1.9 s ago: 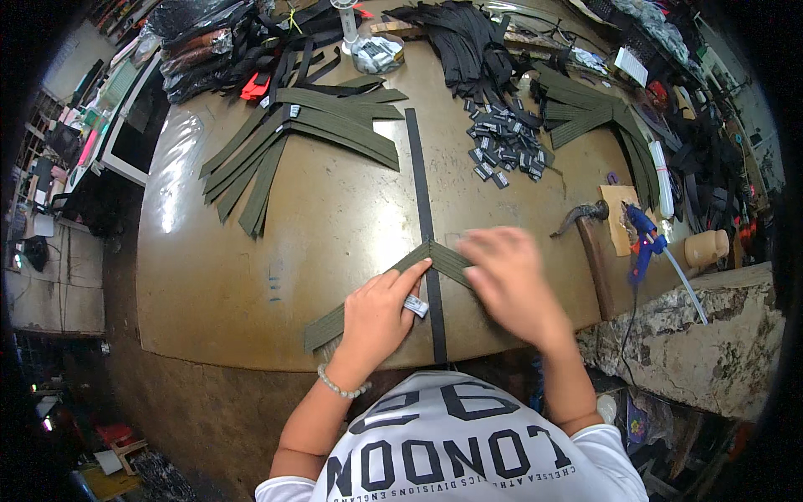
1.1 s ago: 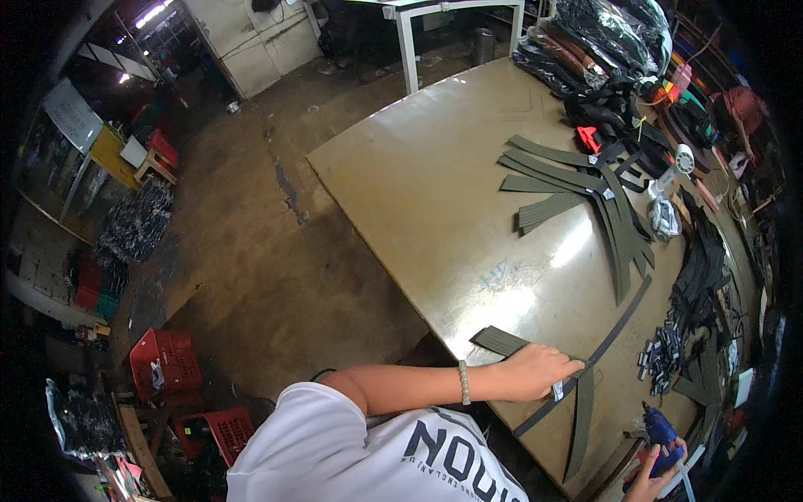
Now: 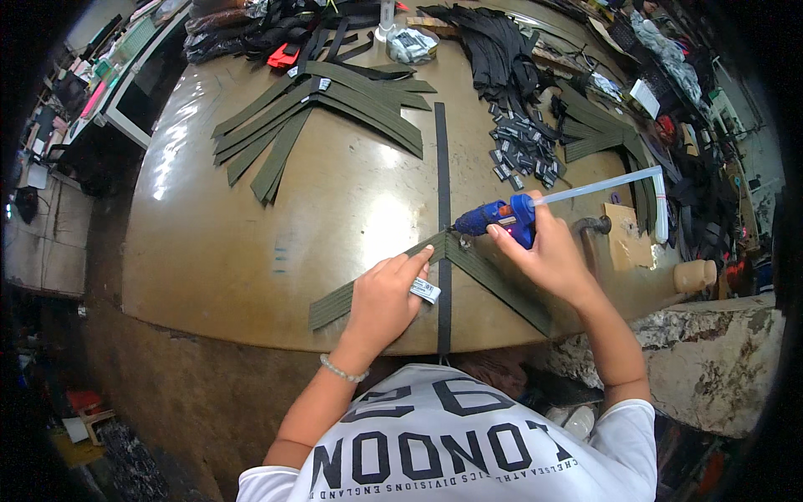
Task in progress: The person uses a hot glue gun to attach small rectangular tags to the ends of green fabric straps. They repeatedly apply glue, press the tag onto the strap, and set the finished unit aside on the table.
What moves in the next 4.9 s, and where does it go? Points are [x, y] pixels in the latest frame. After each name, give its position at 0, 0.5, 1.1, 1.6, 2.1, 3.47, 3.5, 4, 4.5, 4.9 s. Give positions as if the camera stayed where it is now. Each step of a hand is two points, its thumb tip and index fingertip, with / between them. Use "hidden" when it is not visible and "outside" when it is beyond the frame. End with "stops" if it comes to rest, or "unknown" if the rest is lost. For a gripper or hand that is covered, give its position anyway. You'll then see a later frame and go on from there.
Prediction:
blue hot glue gun: [502, 218] [504, 291] [652, 257] stops
green V-shaped strap: [445, 243] [445, 245] [442, 247] [447, 250] [449, 250] [439, 265] [438, 266] [441, 271] [441, 269] [437, 265]
long black strap: [444, 213] [444, 213] [444, 213] [444, 213] [444, 213] [446, 235] [444, 236] [440, 232] [440, 228] [443, 223]
bunch of white printed labels: [425, 291] [424, 291] [420, 292] [421, 311] [397, 319] [409, 279] [410, 280] [419, 285] [419, 285] [428, 292]
small black tag: hidden hidden [514, 182] [526, 217] [529, 187] [429, 269] stops
small black tag: hidden hidden hidden [519, 226] hidden [530, 191] stops
left hand: [427, 270]/[431, 251] [424, 274]/[427, 252] [421, 272]/[423, 258] [435, 280]/[439, 263] [418, 287]/[421, 273] [424, 278]/[417, 262] [424, 278]/[418, 263] [426, 277]/[423, 261] [431, 276]/[424, 260] [439, 278]/[430, 252]
right hand: [495, 233]/[517, 204] [509, 298]/[521, 272] [580, 224]/[581, 223] [532, 222]/[538, 215] [526, 212]/[523, 202] [454, 364]/[439, 342] [453, 364]/[438, 341] [450, 268]/[445, 255] [443, 252]/[443, 247] [446, 258]/[454, 246]

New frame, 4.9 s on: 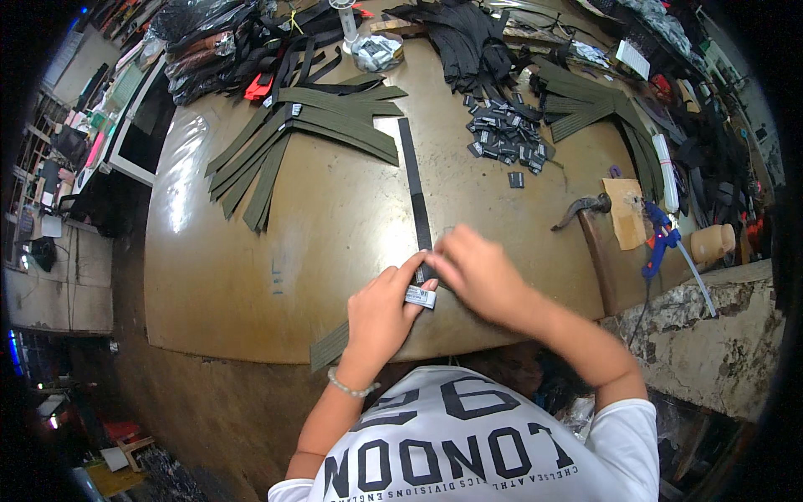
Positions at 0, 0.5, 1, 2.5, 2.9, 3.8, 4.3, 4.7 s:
blue hot glue gun: [661, 231] [661, 231] [661, 231] [661, 231] [661, 231] [534, 230] [490, 230] [531, 252]
wooden-handled hammer: [592, 238] [592, 238] [466, 249] [600, 225] stops
green V-shaped strap: [425, 270] [429, 270] [429, 266] [431, 268] [442, 258] [437, 248] stops
long black strap: [423, 228] [421, 224] [421, 224] [433, 249] [441, 255] [439, 272] stops
bunch of white printed labels: [420, 297] [405, 318] [403, 311] [418, 264] [429, 281] [410, 300] stops
small black tag: [418, 272] [418, 271] [418, 271] [442, 263] hidden hidden hidden hidden
left hand: [430, 282]/[418, 258] [406, 294]/[407, 276] [402, 297]/[396, 271] [423, 262]/[416, 249] [424, 271]/[432, 252] [407, 288]/[414, 265] [411, 282]/[414, 264] [409, 277]/[411, 264]
right hand: [435, 261]/[443, 248] [585, 240]/[603, 223] [475, 284]/[492, 284] [446, 266]/[431, 233] [449, 303]/[441, 282] [534, 254]/[550, 212] [476, 250]/[505, 217] [549, 273]/[547, 258]

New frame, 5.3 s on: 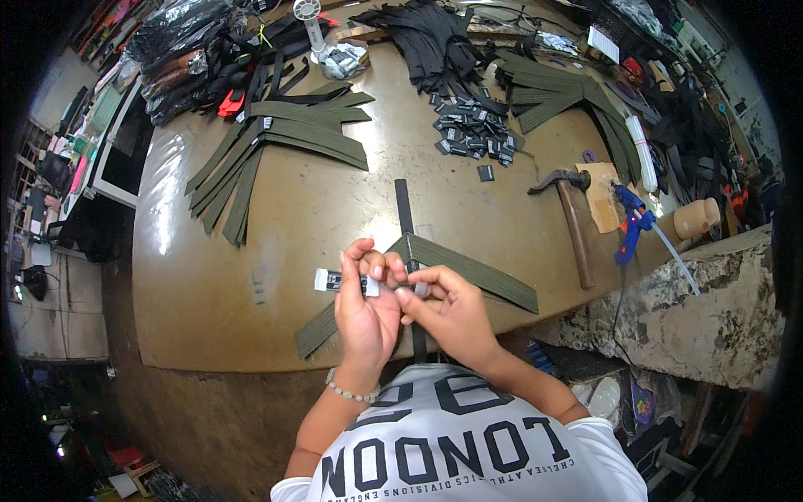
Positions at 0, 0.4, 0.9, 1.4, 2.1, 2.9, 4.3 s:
long black strap: [413, 266] [413, 266] [413, 266] [413, 266] [413, 266] [413, 266] [402, 197]
bunch of white printed labels: [344, 282] [356, 301] [364, 301] [370, 305] [386, 254] [383, 266] [406, 277]
white printed label: [414, 289] [417, 288] [414, 270] [420, 280] [415, 250] [414, 247] [424, 252]
left hand: [341, 254]/[367, 235] [389, 284]/[391, 271] [406, 278]/[406, 267] [407, 286]/[408, 282] [407, 247]/[391, 251] [403, 265]/[392, 256] [407, 267]/[404, 234]
right hand: [402, 299]/[405, 277] [426, 287]/[427, 279] [427, 288]/[422, 265] [431, 283]/[424, 275] [420, 255]/[435, 258] [419, 257]/[433, 257] [489, 265]/[485, 237]

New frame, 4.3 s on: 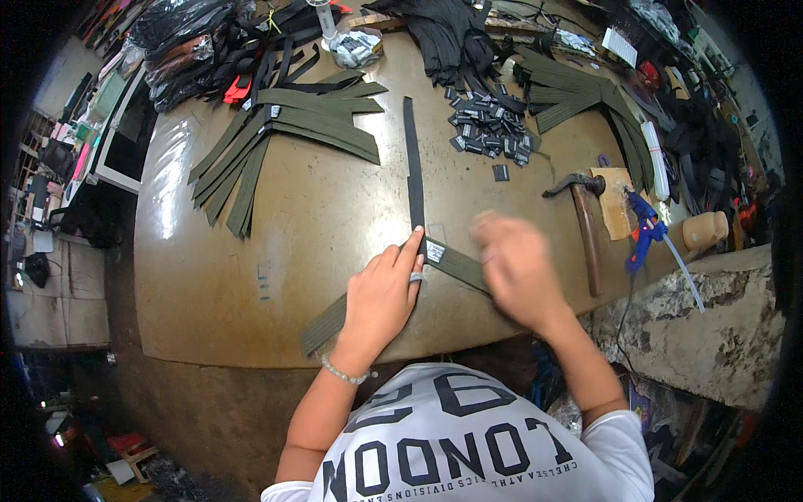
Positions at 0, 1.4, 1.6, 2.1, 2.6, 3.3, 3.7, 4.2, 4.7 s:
wooden-handled hammer: [586, 225] [580, 222] [573, 223] [563, 221] [563, 220] [553, 220] stops
green V-shaped strap: [423, 246] [417, 245] [419, 252] [244, 113] [258, 104] stops
long black strap: [415, 195] [422, 173] [426, 184] [259, 78] [264, 72] [264, 72] [264, 72] [264, 72] hidden
long black strap: hidden hidden hidden hidden [490, 59] [448, 145] [441, 168] [422, 201] [397, 220]
bunch of white printed labels: [415, 276] [363, 271] [366, 261] [210, 136] [248, 176] [352, 273] [361, 301] [383, 342] [392, 325]
white printed label: [434, 251] [429, 247] [431, 257] [257, 99] [259, 108] stops
left hand: [417, 266]/[414, 232] [387, 264]/[370, 248] [385, 264]/[376, 250] [225, 120]/[223, 121] [521, 108]/[504, 100] [382, 252]/[376, 237] [387, 298]/[383, 291] [404, 333]/[393, 333] [416, 336]/[402, 314]
right hand: [500, 267]/[497, 238] [575, 230]/[585, 244] [568, 231]/[582, 243] [557, 237]/[574, 248] [551, 239]/[570, 250] [404, 250]/[379, 242] [467, 84]/[458, 91] [410, 44]/[408, 56] [410, 129]/[424, 105]

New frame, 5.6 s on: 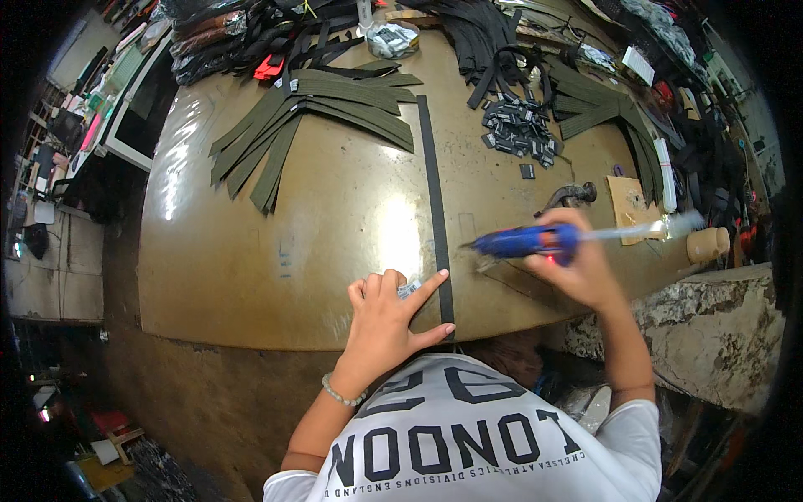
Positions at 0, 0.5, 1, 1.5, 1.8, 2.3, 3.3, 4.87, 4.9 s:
blue hot glue gun: [529, 242] [495, 213] [649, 225] [659, 239] [659, 239] [659, 239] [659, 239] [487, 200] [487, 201]
green V-shaped strap: hidden hidden hidden [630, 109] [628, 93] [443, 207] [441, 237] stops
long black strap: [438, 213] [434, 207] [439, 199] [442, 199] [441, 206] [440, 190] [436, 198] [438, 212] [438, 212]
bunch of white printed labels: [408, 289] [411, 291] [405, 292] [403, 293] [405, 292] [406, 292] [415, 302] [419, 255] [419, 255]
left hand: [448, 329]/[445, 274] [447, 331]/[444, 275] [445, 332]/[441, 278] [442, 331]/[436, 280] [444, 330]/[441, 278] [447, 333]/[442, 277] [446, 337]/[447, 283] [417, 265]/[424, 233] [416, 265]/[424, 232]
right hand: [536, 254]/[550, 217] [490, 232]/[501, 200] [643, 220]/[643, 227] [624, 114]/[628, 106] [630, 98]/[630, 93] [468, 209]/[469, 187] [453, 246]/[450, 227] [485, 217]/[508, 183] [485, 219]/[508, 184]

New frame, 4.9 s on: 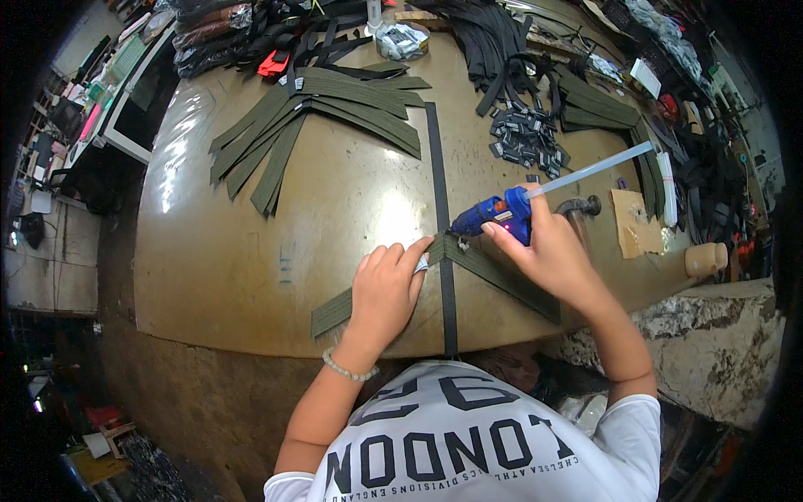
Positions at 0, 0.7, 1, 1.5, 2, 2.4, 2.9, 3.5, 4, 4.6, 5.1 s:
blue hot glue gun: [497, 215] [644, 215] [655, 236] [656, 243] stops
green V-shaped strap: [445, 246] [442, 245] [440, 245] [440, 246] [441, 255] [442, 258] stops
long black strap: [442, 216] [442, 216] [442, 216] [442, 216] [442, 216] [442, 216] [442, 216] [448, 235] stops
bunch of white printed labels: [422, 264] [418, 263] [414, 264] [417, 266] [417, 278] [417, 281] [415, 299] [441, 344] [427, 296] stops
small black tag: [532, 179] [532, 179] [532, 179] [535, 173] [533, 182] [534, 185] [457, 268] stops
left hand: [419, 273]/[428, 241] [415, 274]/[426, 240] [413, 274]/[424, 240] [414, 273]/[425, 239] [414, 286]/[426, 251] [414, 290]/[424, 255] [421, 300]/[424, 283] [444, 366]/[454, 325] [435, 300]/[434, 287] stops
right hand: [491, 231]/[515, 196] [640, 226]/[639, 229] [640, 245]/[637, 262] [534, 172]/[538, 168] [532, 194]/[530, 183] [536, 199]/[531, 184] [461, 274]/[461, 259] [460, 275]/[461, 268] [457, 269]/[459, 260] stops

